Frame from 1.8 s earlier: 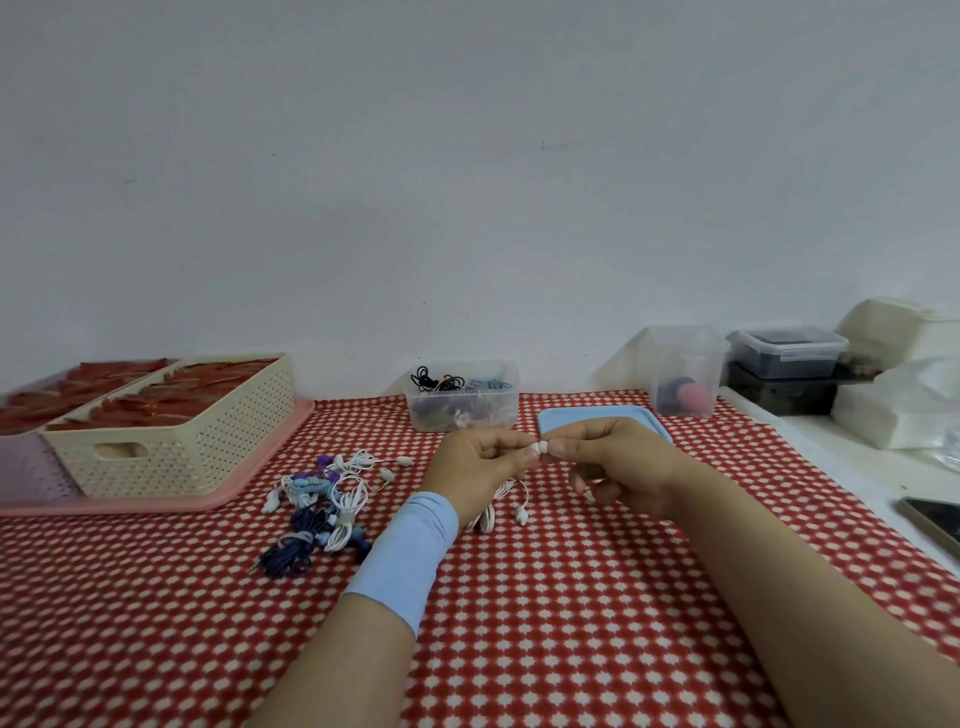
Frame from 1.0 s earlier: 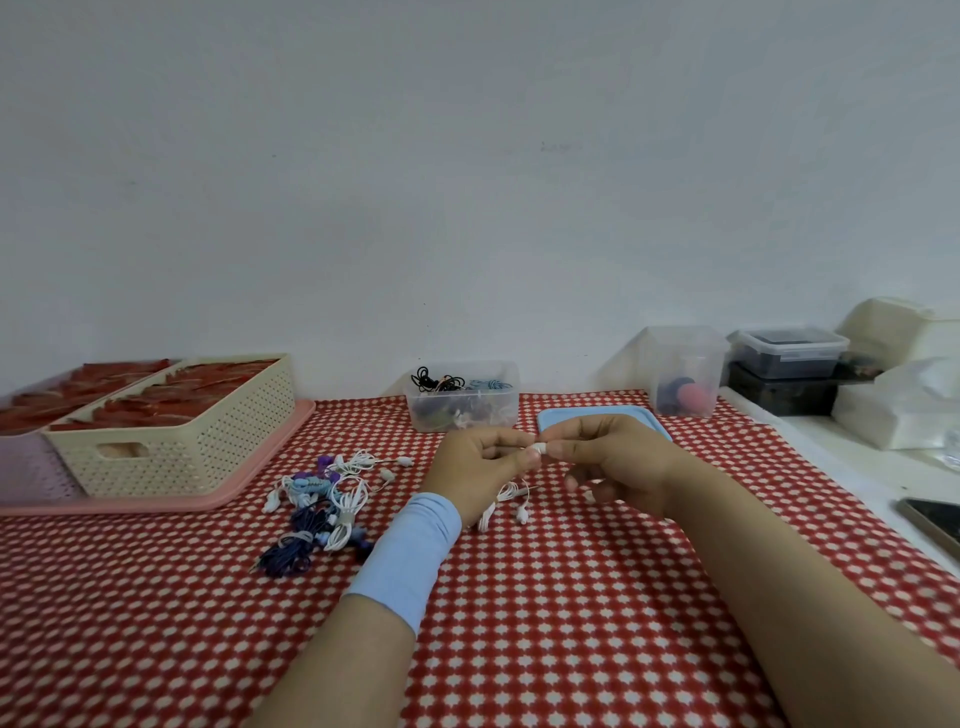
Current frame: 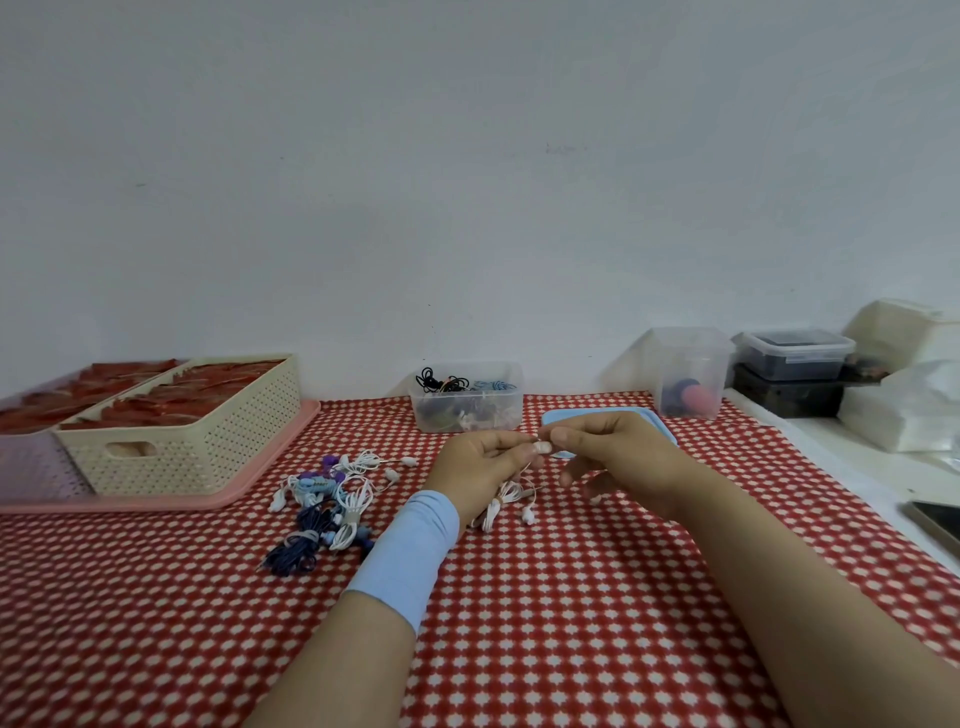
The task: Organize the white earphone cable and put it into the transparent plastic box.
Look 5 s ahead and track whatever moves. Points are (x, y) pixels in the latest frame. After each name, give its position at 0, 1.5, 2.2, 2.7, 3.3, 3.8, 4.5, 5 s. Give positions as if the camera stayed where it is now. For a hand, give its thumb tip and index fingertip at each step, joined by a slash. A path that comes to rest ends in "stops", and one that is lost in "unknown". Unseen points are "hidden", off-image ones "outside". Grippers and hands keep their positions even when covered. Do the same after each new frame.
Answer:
white earphone cable: (507, 498) (502, 500) (525, 494) (526, 492) (520, 501) stops
left hand: (538, 445)/(542, 439) (520, 464)/(513, 445) (542, 485)/(543, 474) (536, 448)/(549, 452) (541, 444)/(552, 434) (539, 442)/(554, 441) (538, 450)/(544, 443) (537, 450)/(536, 439)
right hand: (553, 434)/(539, 438) (559, 470)/(548, 468) (559, 465)/(552, 465) (554, 442)/(549, 443) (554, 435)/(540, 440) (557, 437)/(541, 444) (545, 449)/(539, 445) (544, 446)/(537, 440)

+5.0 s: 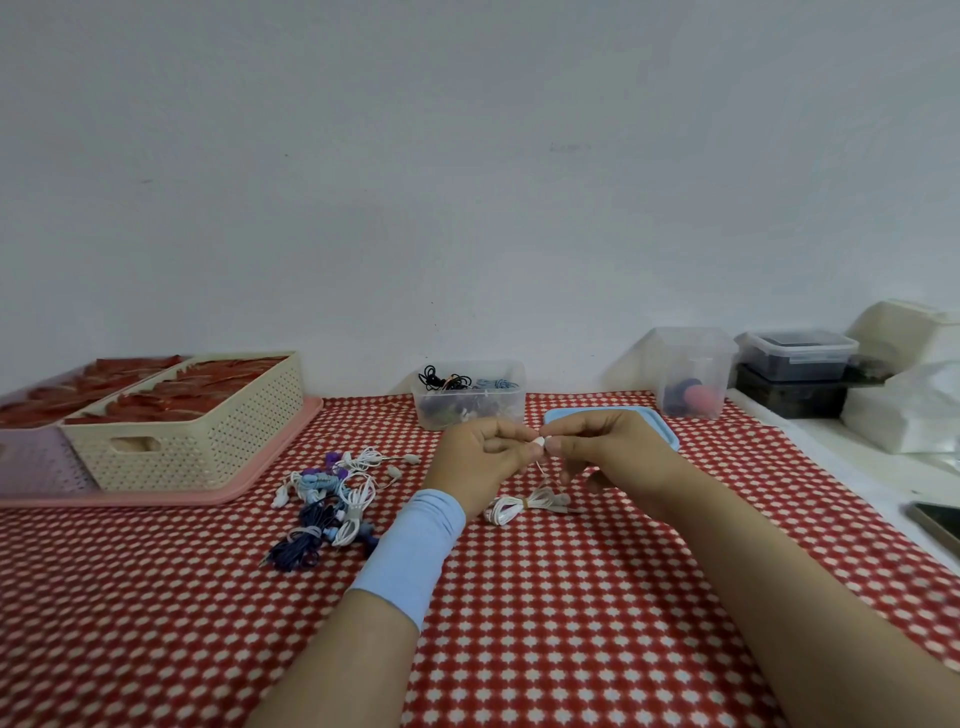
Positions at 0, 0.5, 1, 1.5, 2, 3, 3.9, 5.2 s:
white earphone cable: (526, 503) (526, 502) (531, 510) (532, 509) (532, 510) (532, 513) (534, 488) (464, 381)
left hand: (539, 448)/(538, 437) (535, 438)/(539, 430) (544, 447)/(550, 442) (538, 442)/(543, 439) (533, 445)/(538, 444) (540, 446)/(545, 443) (513, 482)/(519, 479) (450, 374)/(453, 382)
right hand: (547, 444)/(539, 438) (556, 423)/(536, 429) (555, 447)/(537, 448) (552, 435)/(537, 427) (542, 442)/(536, 432) (544, 437)/(532, 440) (552, 442)/(552, 449) (490, 368)/(463, 365)

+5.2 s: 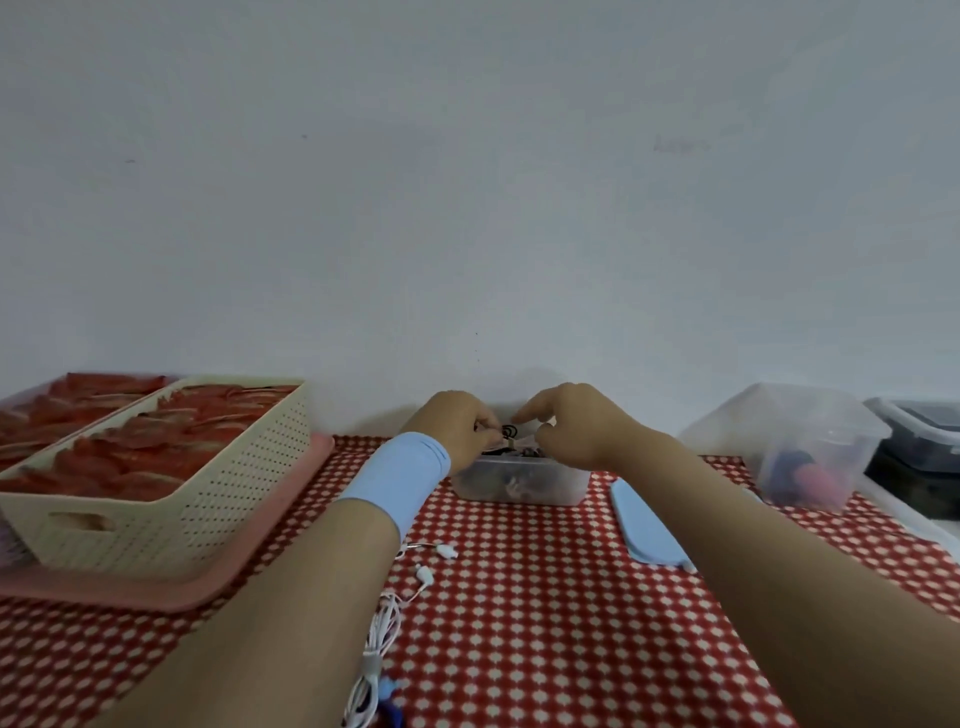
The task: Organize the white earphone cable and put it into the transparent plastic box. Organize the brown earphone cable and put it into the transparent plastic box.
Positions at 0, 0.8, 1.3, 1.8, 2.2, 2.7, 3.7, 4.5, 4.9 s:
bunch of translucent ear tips: hidden (786, 638) (786, 638) (786, 638) (787, 630) (805, 636) (648, 614) (625, 621) (613, 625)
left hand: (498, 431)/(500, 439) (673, 522)/(685, 520) (696, 576)/(717, 571) (777, 598)/(753, 600) (832, 659)/(784, 593) (832, 664)/(776, 602) (620, 592)/(602, 575) (710, 616)/(720, 610) (585, 574)/(591, 560)
right hand: (550, 429)/(513, 418) (731, 513)/(699, 530) (812, 597)/(752, 588) (770, 583)/(753, 574) (780, 586)/(776, 587) (817, 654)/(783, 620) (656, 599)/(620, 580) (762, 636)/(739, 620) (623, 562)/(624, 564)

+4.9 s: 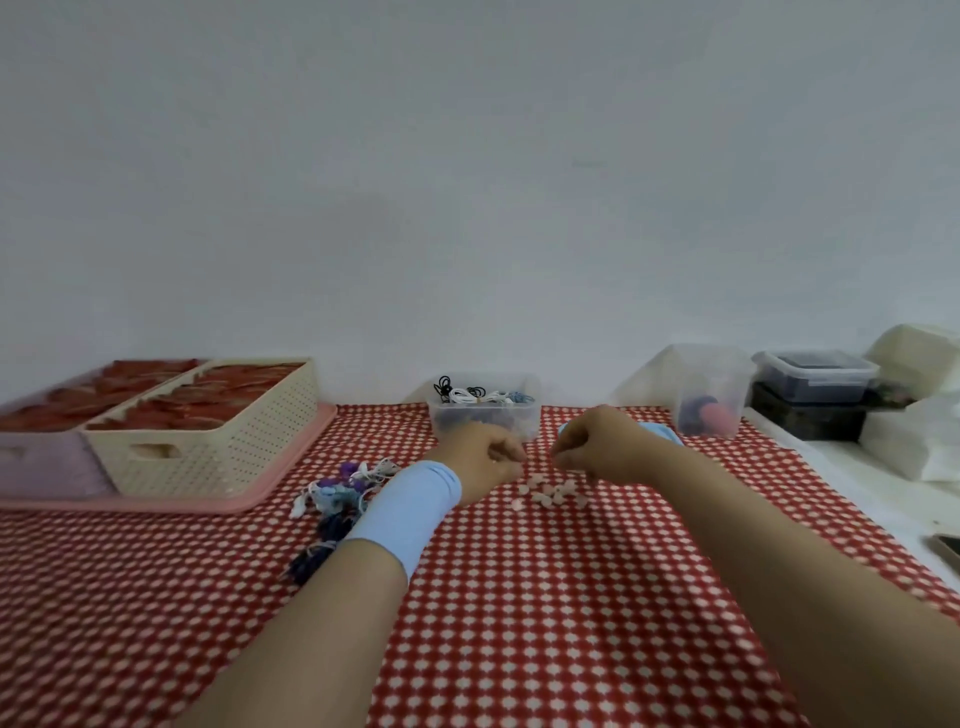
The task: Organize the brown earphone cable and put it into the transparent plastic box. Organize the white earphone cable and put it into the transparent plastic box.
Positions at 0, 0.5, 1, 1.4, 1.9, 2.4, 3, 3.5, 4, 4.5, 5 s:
white earphone cable: (369, 492) (369, 492) (345, 488) (399, 465) (473, 501) (477, 514) (469, 521) stops
left hand: (525, 467)/(530, 460) (396, 482)/(398, 473) (347, 445)/(350, 446) (411, 445)/(419, 422) (451, 480)/(472, 476) (494, 488)/(504, 489) (502, 455)/(514, 441) (512, 456)/(520, 446) (513, 462)/(519, 455) stops
right hand: (555, 463)/(554, 463) (421, 480)/(417, 481) (359, 467)/(369, 477) (424, 433)/(437, 447) (507, 487)/(502, 484) (515, 479)/(510, 482) (532, 455)/(522, 450) (527, 464)/(510, 459) (520, 468)/(506, 459) (518, 466)/(511, 455) (524, 461)/(502, 453)

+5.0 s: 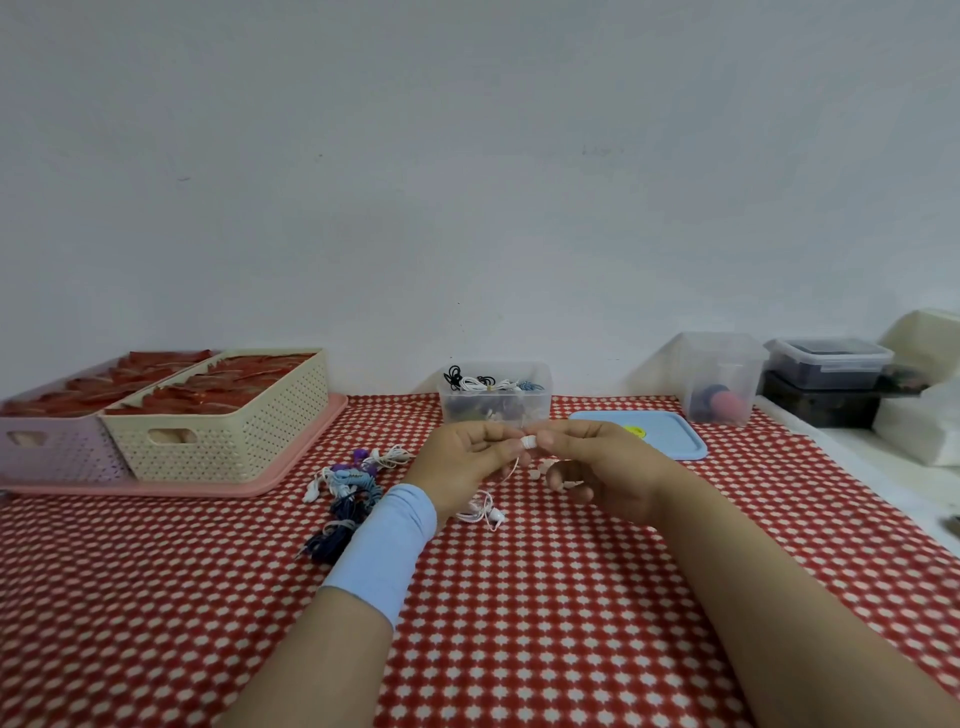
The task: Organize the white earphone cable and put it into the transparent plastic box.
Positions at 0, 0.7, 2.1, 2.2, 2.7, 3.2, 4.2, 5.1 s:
left hand: (519, 445)/(527, 436) (509, 439)/(511, 432) (511, 445)/(516, 440) (506, 446)/(515, 432) (513, 447)/(524, 432) (509, 447)/(522, 435) (511, 450)/(512, 434) (510, 458)/(511, 453)
right hand: (536, 441)/(513, 435) (539, 427)/(536, 432) (538, 424)/(532, 428) (533, 430)/(523, 436) (528, 433)/(512, 434) (530, 434)/(513, 434) (521, 437)/(509, 439) (520, 459)/(513, 447)

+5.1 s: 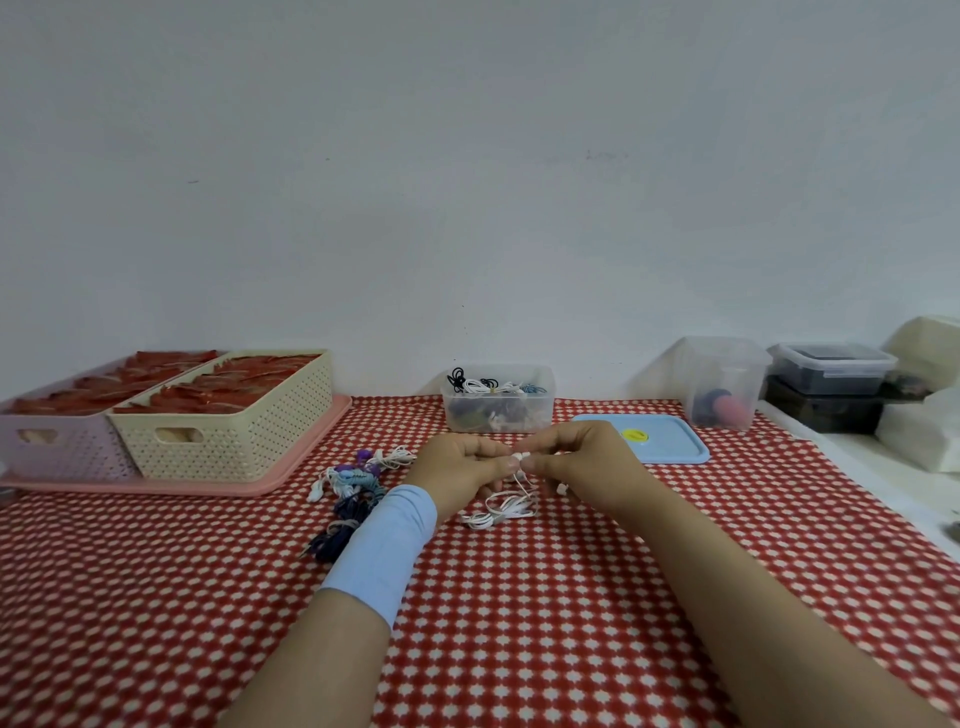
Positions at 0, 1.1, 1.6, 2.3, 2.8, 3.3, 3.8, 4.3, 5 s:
white earphone cable: (501, 507) (501, 512) (503, 512) (503, 509) (507, 501) (503, 433) (493, 353) (495, 380) hidden
left hand: (513, 460)/(514, 455) (517, 471)/(522, 462) (514, 459)/(518, 451) (493, 474)/(485, 462) (509, 511)/(497, 486) (494, 428)/(498, 430) (482, 354)/(483, 349) (478, 363)/(483, 357) (428, 384)/(442, 388)
right hand: (523, 461)/(516, 450) (522, 461)/(509, 464) (526, 443)/(509, 444) (552, 498)/(506, 484) (506, 504)/(507, 498) (510, 456)/(498, 438) (528, 347)/(527, 357) (524, 368)/(515, 363) (467, 376)/(448, 384)

